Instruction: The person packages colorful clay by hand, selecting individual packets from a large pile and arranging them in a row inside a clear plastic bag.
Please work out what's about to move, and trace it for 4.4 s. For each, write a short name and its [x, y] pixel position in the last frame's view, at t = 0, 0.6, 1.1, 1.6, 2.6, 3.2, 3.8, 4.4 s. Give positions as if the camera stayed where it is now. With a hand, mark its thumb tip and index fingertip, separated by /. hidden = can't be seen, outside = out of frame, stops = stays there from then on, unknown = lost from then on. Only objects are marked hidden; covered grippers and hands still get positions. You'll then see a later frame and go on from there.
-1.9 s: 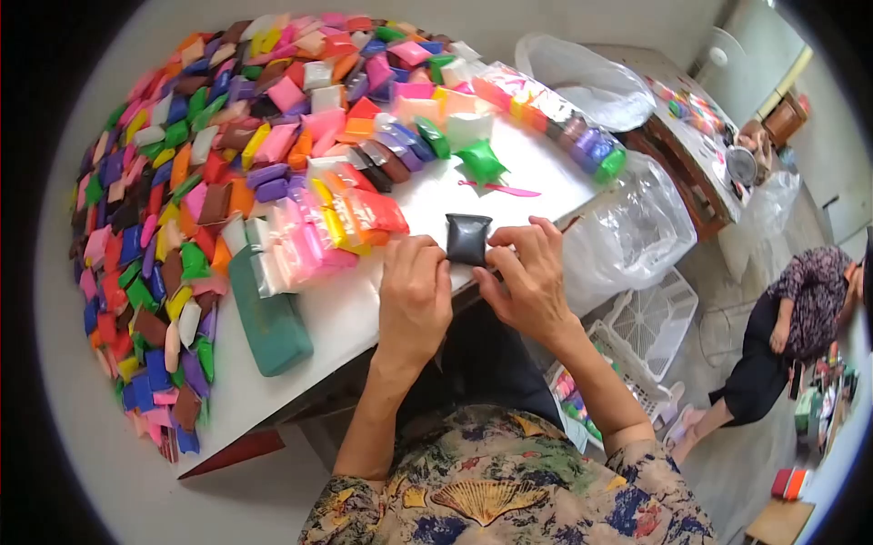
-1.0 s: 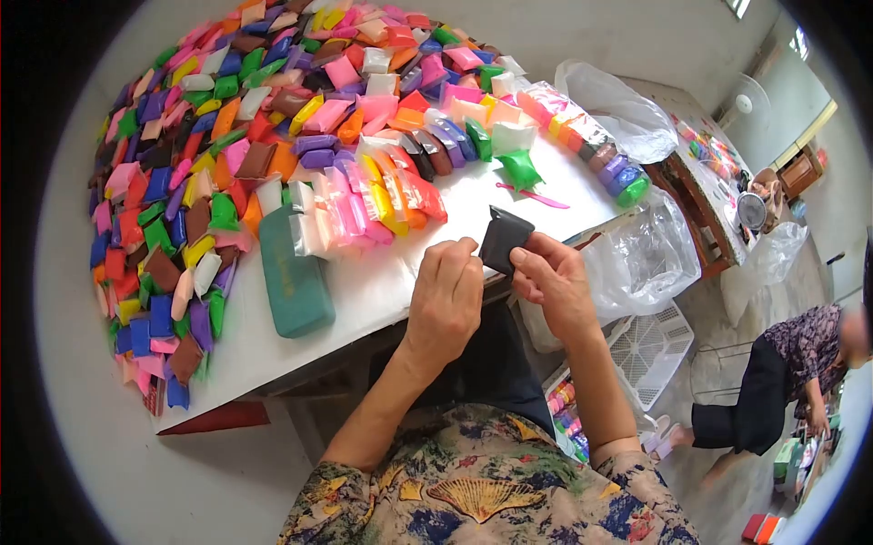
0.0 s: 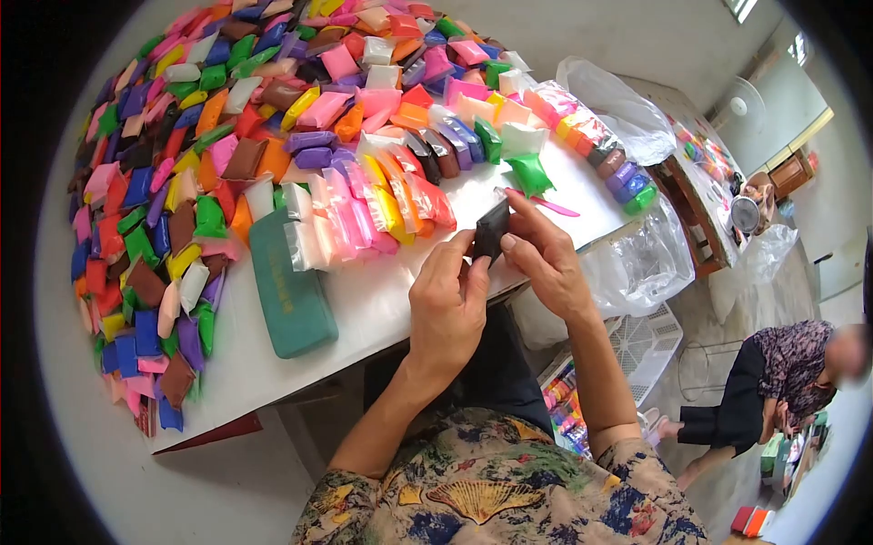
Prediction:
black clay packet: [491, 229] [462, 206] [457, 192] stops
black clay packet: hidden hidden hidden hidden hidden hidden [323, 61] [488, 272]
left hand: [484, 262]/[470, 231] [469, 255]/[463, 230] [476, 264]/[462, 240] [452, 333]/[447, 297] [317, 66]/[311, 61] [323, 70]/[313, 59] [323, 80]/[317, 29] [479, 301]/[478, 232]
right hand: [503, 238]/[497, 207] [468, 216]/[458, 165] [464, 203]/[456, 168] [470, 208]/[469, 179] [495, 225]/[494, 216] [497, 223]/[495, 217] [496, 224]/[495, 216] [518, 215]/[510, 201]

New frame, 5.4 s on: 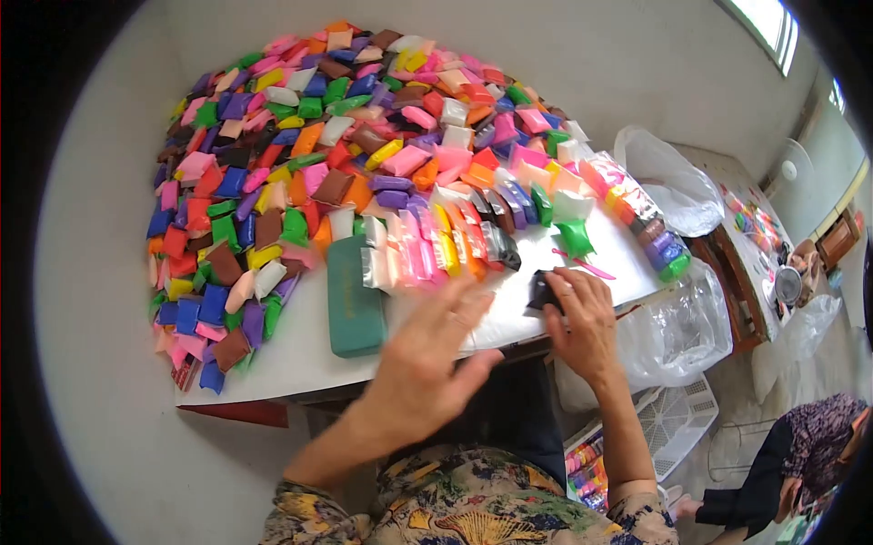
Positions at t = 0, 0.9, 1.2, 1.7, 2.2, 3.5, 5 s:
black clay packet: [544, 290] [570, 265] [579, 266] stops
brown clay packet: [367, 140] [382, 128] [522, 297] [539, 297] [519, 307] [540, 302] [516, 236]
left hand: [489, 355]/[489, 292] [370, 144]/[388, 107] [523, 319]/[513, 268] [536, 340]/[515, 281] [510, 317]/[509, 300] [521, 332]/[519, 325] [514, 331]/[518, 310]
right hand: [551, 310]/[555, 274] [576, 284]/[579, 262] [586, 283]/[591, 263] [536, 318]/[550, 276] [519, 321]/[529, 280] [552, 328]/[559, 324] [528, 256]/[528, 226]

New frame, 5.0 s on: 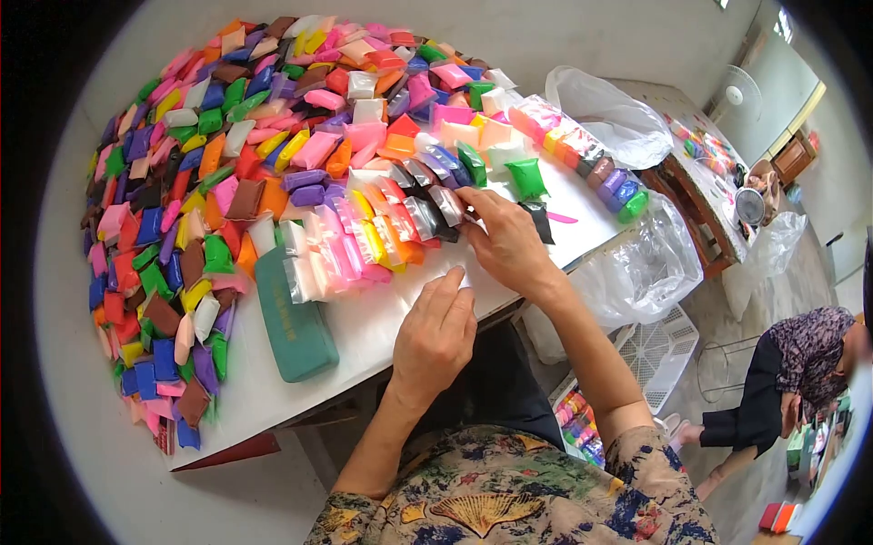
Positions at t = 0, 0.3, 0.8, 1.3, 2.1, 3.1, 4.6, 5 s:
purple clay packet: hidden hidden hidden hidden hidden hidden [426, 105] [518, 282]
left hand: [467, 312]/[465, 290] [469, 315]/[469, 297] [451, 356]/[456, 336] [259, 120]/[270, 112] [312, 78]/[317, 72] [320, 111]/[328, 95] [416, 86]/[406, 93] [507, 244]/[503, 250]
right hand: [466, 225]/[460, 192] [465, 229]/[465, 188] [487, 256]/[492, 239] [476, 264]/[484, 264] [479, 260]/[486, 263] [480, 261]/[488, 261] [483, 260]/[492, 255] [493, 317]/[532, 257]

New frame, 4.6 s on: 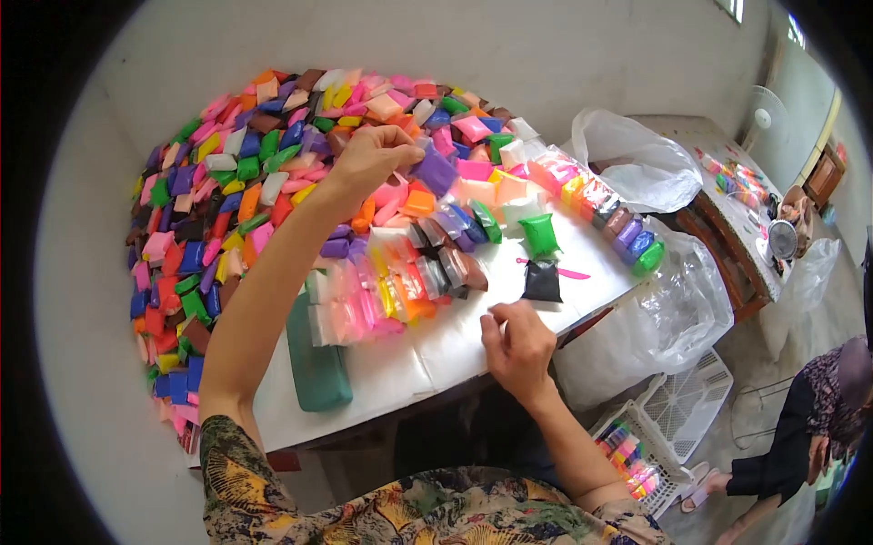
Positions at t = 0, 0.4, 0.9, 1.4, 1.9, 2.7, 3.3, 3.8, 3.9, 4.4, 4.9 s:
purple clay packet: [434, 169] [505, 342] [509, 327] [490, 336] [506, 329] [502, 329] [522, 320] [515, 260] [505, 253] [476, 256] [473, 254]
left hand: [423, 151]/[415, 157] [495, 310]/[492, 314] [473, 354]/[474, 340] [477, 354]/[477, 337] [480, 352]/[478, 344] [481, 360]/[478, 355] [496, 375]/[494, 355] [479, 347]/[483, 324] [479, 352]/[483, 330] [487, 356]/[487, 338] [486, 357]/[485, 341]
right hand: [486, 318]/[494, 314] [485, 374]/[520, 322] [497, 353]/[541, 308] [492, 355]/[496, 311] [521, 354]/[541, 325] [517, 357]/[523, 355] [510, 343]/[528, 316] [513, 281]/[525, 234] [509, 275]/[510, 230] [504, 272]/[489, 234] [496, 272]/[483, 238]

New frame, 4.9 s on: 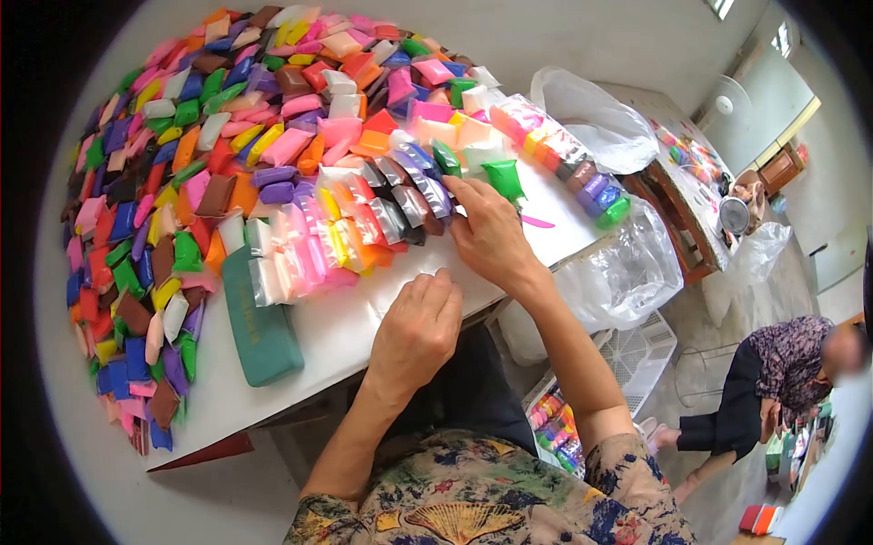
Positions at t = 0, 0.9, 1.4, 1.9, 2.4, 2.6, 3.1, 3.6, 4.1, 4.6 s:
left hand: [453, 308]/[452, 290] [321, 155]/[318, 133] [380, 56]/[387, 50] [429, 102]/[433, 101] [420, 90]/[427, 83] [398, 64]/[409, 58] [402, 64]/[409, 62] [407, 88]/[417, 82] [386, 94]/[396, 81] [393, 69]/[395, 56]
right hand: [462, 215]/[448, 178] [478, 266]/[483, 270] [464, 268]/[477, 278] [470, 266]/[479, 276] [466, 269]/[477, 278] [470, 266]/[479, 276] [466, 268]/[478, 276] [468, 270]/[481, 280] [471, 276]/[488, 285] [471, 273]/[488, 283]

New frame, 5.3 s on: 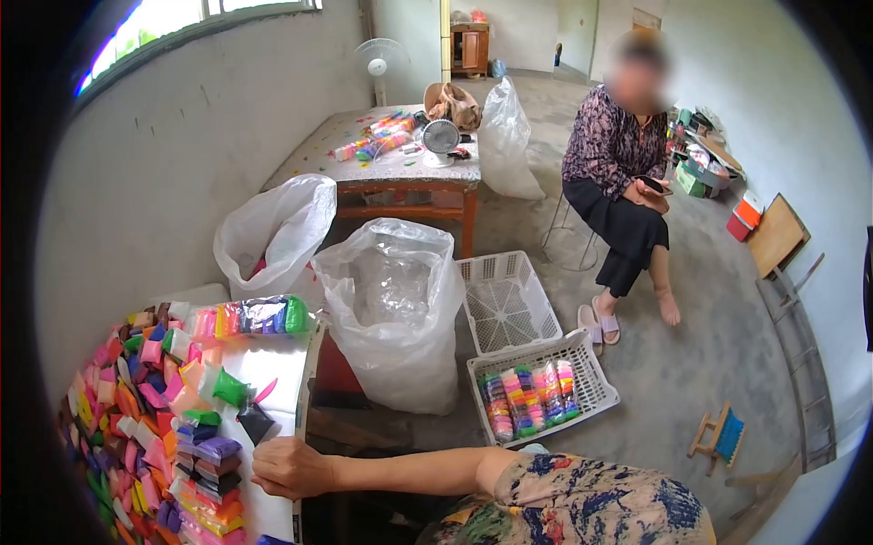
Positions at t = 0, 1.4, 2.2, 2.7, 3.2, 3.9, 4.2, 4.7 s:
blue clay packet: [273, 540] [244, 487] [259, 506] [258, 491] [255, 498] [260, 492] stops
left hand: outside/[240, 544] [267, 515]/[256, 510] [266, 517]/[257, 515] [264, 517]/[259, 515] [266, 518]/[260, 516] [268, 519]/[262, 517] [270, 519]/[262, 518] [277, 520]/[268, 521]
right hand: [258, 478]/[269, 473] [284, 514]/[249, 498] [285, 520]/[246, 497] [260, 451]/[237, 440] [277, 507]/[241, 486] [294, 501]/[283, 491] stops

